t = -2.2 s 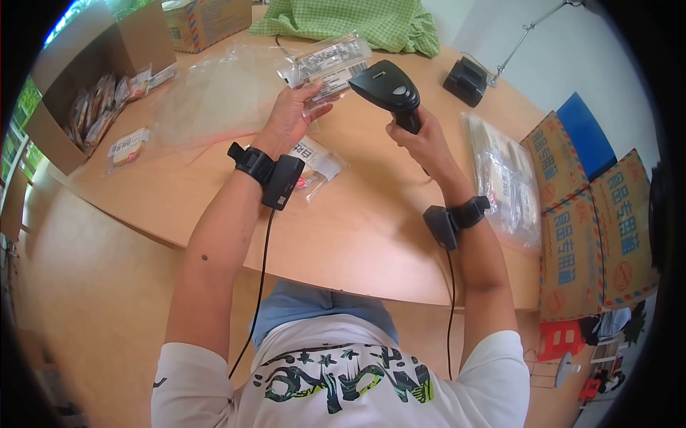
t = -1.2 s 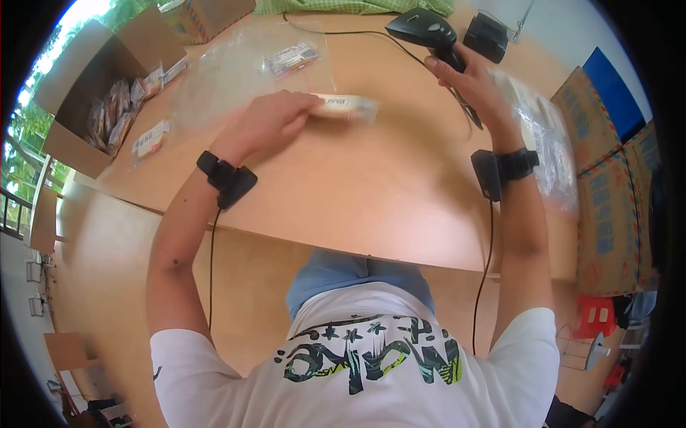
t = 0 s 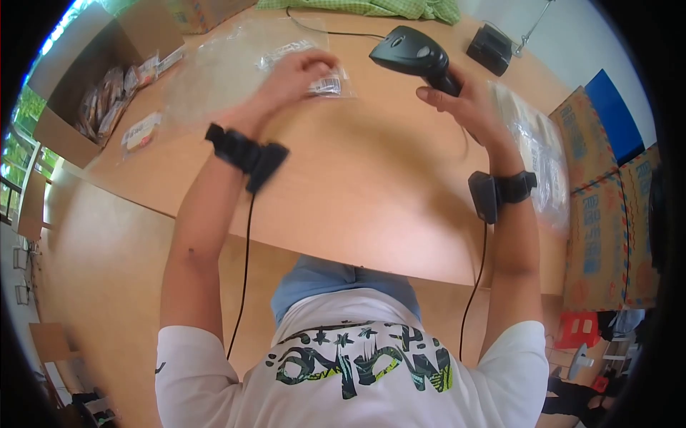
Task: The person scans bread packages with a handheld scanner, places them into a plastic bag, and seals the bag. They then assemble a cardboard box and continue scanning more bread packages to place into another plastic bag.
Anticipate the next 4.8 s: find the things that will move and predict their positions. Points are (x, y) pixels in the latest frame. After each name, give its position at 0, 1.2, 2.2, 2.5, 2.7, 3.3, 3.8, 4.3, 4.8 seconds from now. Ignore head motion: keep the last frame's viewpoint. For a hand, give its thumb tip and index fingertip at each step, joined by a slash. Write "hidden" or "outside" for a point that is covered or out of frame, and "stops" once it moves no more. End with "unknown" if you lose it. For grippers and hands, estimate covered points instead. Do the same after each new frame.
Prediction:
black handheld barcode scanner: (422, 61) (400, 68) (411, 65) (422, 49) (433, 45) (451, 48) (409, 71) (409, 69) (418, 64)
wrapped bread slice: (325, 81) (332, 75) (295, 62) stops
wrapped bread slice: (140, 133) (140, 133) (136, 184) (145, 162) (208, 99) (321, 73) (325, 63) (336, 51) (337, 54)
left hand: (333, 71)/(335, 64) (318, 68)/(313, 58) (132, 215)/(133, 168) (148, 174)/(145, 141) (196, 100)/(201, 80) (322, 71)/(319, 63) (308, 67)/(295, 59) (320, 60)/(304, 51) (320, 64)/(305, 52)
right hand: (417, 93)/(419, 74) (392, 99)/(397, 84) (404, 90)/(413, 84) (413, 77)/(418, 74) (424, 75)/(430, 69) (440, 79)/(445, 71) (403, 99)/(407, 88) (399, 96)/(405, 85) (407, 91)/(414, 81)

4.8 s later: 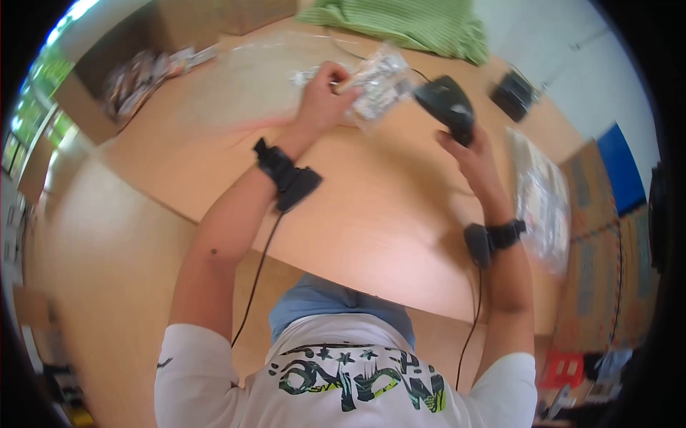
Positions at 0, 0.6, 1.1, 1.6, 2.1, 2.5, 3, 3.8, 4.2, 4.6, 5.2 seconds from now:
black handheld barcode scanner: (452, 109) (443, 140) (428, 139) (443, 126) (512, 119) (494, 128) (505, 123) (482, 140) (458, 144) (451, 143) (449, 95)
wrapped bread slice: (377, 86) (343, 90) stops
wrapped bread slice: hidden hidden (185, 56) (255, 36) (372, 170) (389, 170) (373, 173) (390, 105) (385, 114) (386, 115) (301, 54)
left hand: (360, 92)/(347, 78) (191, 69)/(193, 62) (191, 58)/(190, 59) (227, 37)/(241, 36) (351, 159)/(334, 138) (369, 169)/(362, 135) (434, 98)/(438, 88) (365, 105)/(363, 86) (362, 111)/(361, 94) (364, 112)/(362, 93) (285, 68)/(280, 64)
right hand: (438, 134)/(445, 125) (437, 151)/(446, 139) (426, 149)/(430, 127) (438, 144)/(447, 124) (491, 137)/(495, 137) (475, 153)/(482, 148) (485, 147)/(491, 146) (469, 165)/(472, 161) (442, 169)/(446, 153) (435, 171)/(442, 158) (459, 112)/(461, 89)

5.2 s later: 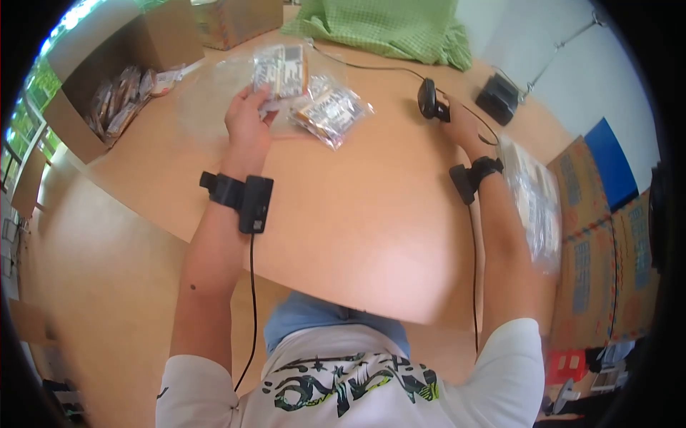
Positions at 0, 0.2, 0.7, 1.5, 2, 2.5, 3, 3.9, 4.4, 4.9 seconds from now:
wrapped bread slice: hidden hidden hidden (328, 110) (341, 105) (424, 156) (450, 175) stops
wrapped bread slice: hidden hidden hidden (333, 109) (345, 104) (432, 156) (460, 179) stops
wrapped bread slice: (332, 113) (332, 113) (332, 113) (361, 114) (367, 106) (448, 161) (474, 185) stops
wrapped bread slice: (281, 72) (295, 74) (336, 100) (351, 107) (361, 100) (456, 159) (477, 173) (484, 182) stops
clear zip bag with red strip: (257, 96) (257, 96) (257, 96) (257, 96) (257, 96) (257, 96) (312, 104) (330, 158) (341, 167) (347, 176)
left hand: (266, 86)/(262, 81) (278, 86)/(271, 82) (313, 96)/(291, 82) (327, 79)/(296, 82) (361, 87)/(354, 101) (434, 160)/(422, 161) (289, 151)/(291, 138) (358, 240)/(376, 241) (336, 251)/(339, 236) (346, 245)/(339, 230)
right hand: (444, 120)/(445, 96) (434, 108)/(439, 87) (382, 111)/(375, 117) (353, 125)/(358, 110) (347, 127)/(358, 106) (463, 158)/(449, 147) (485, 174)/(497, 157) (396, 184)/(403, 155) (416, 182)/(400, 171) (418, 196)/(411, 176)

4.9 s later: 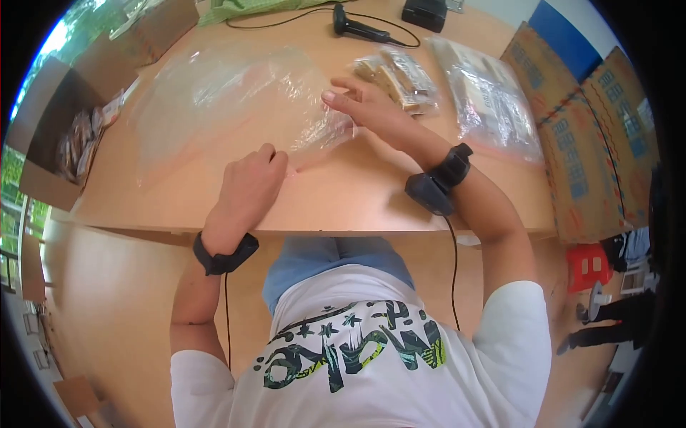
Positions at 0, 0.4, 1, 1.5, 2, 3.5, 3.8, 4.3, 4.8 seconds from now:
wrapped bread slice: (414, 76) (409, 71) (442, 40) (362, 130) (273, 109) (268, 67) (262, 72) (278, 61) (303, 64)
clear zip bag with red strip: (273, 116) (303, 112) (278, 94) (242, 89) (223, 111) (224, 127) (227, 124) (234, 110) (251, 93)
left hand: (287, 174)/(277, 163) (278, 181)/(276, 176) (296, 111)/(293, 111) (315, 110)/(319, 104) (323, 121)/(331, 112) (318, 111)/(326, 105) (317, 112)/(325, 105) (325, 119)/(335, 111) (320, 108)/(327, 102)
right hand: (323, 99)/(327, 92) (399, 95)/(409, 70) (469, 57)/(461, 37) (384, 114)/(366, 106) (316, 136)/(306, 119) (289, 99)/(289, 95) (307, 130)/(307, 126) (301, 116)/(303, 113) (388, 122)/(391, 107)

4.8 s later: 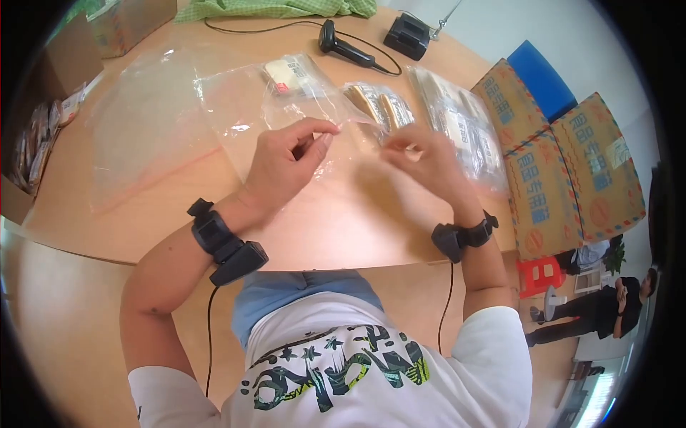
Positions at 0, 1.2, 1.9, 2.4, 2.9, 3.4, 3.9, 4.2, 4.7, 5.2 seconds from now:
wrapped bread slice: (379, 108) (379, 108) (379, 108) (379, 108) (378, 105) (463, 139) (341, 157) (268, 137) (259, 139) (259, 139)
wrapped bread slice: (396, 111) (346, 152) (242, 99) stops
clear zip bag with red strip: (281, 118) (280, 118) (265, 126) (291, 127) (302, 126) (297, 125) (279, 129) (272, 131) (275, 133) (303, 134)
left hand: (326, 139)/(332, 133) (330, 135)/(340, 120) (338, 164)/(351, 150) (340, 154)/(352, 141) (343, 166)/(353, 156) (343, 160)/(352, 152) (344, 159)/(351, 145) (341, 164)/(350, 151) (344, 159)/(355, 145) (337, 166)/(354, 154)
right hand: (388, 159)/(388, 142) (384, 161)/(368, 161) (268, 119)/(271, 96) (413, 128)/(407, 121) (381, 133)/(390, 110) (484, 147)/(470, 141) (369, 161)/(352, 160) (304, 163)/(290, 163) (318, 194)/(310, 177) (372, 245)/(346, 215)

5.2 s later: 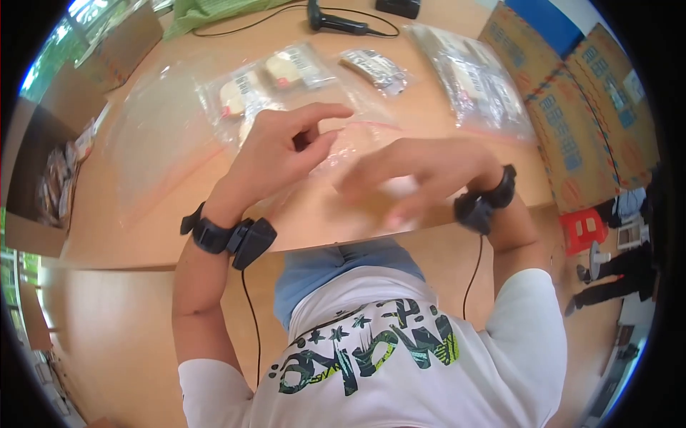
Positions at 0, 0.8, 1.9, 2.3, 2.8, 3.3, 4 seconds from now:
wrapped bread slice: (375, 71) (398, 62) (346, 117) (339, 118) (375, 164) (401, 166) (399, 170)
wrapped bread slice: (257, 121) (257, 121) (257, 121) (257, 121) (289, 157) (310, 165) (333, 184)
wrapped bread slice: (242, 94) (242, 94) (242, 94) (242, 94) (300, 94) (321, 102) (330, 115)
wrapped bread slice: (294, 67) (294, 67) (294, 67) (294, 67) (367, 93) (384, 99) (390, 107)
clear zip bag with red strip: (289, 112) (296, 110) (309, 118) (309, 120) (349, 146) (355, 160) (361, 166)
left hand: (332, 136)/(346, 120) (331, 121)/(326, 117) (357, 169)/(369, 154) (354, 170)/(362, 134) (347, 205)/(367, 165) (390, 227)/(396, 170) (348, 249)/(326, 190)
right hand: (381, 210)/(351, 184) (412, 77)/(407, 58) (384, 125)/(398, 117) (406, 116)/(412, 120) (427, 224)/(435, 225) (433, 220)/(441, 219) (411, 247)/(410, 177)

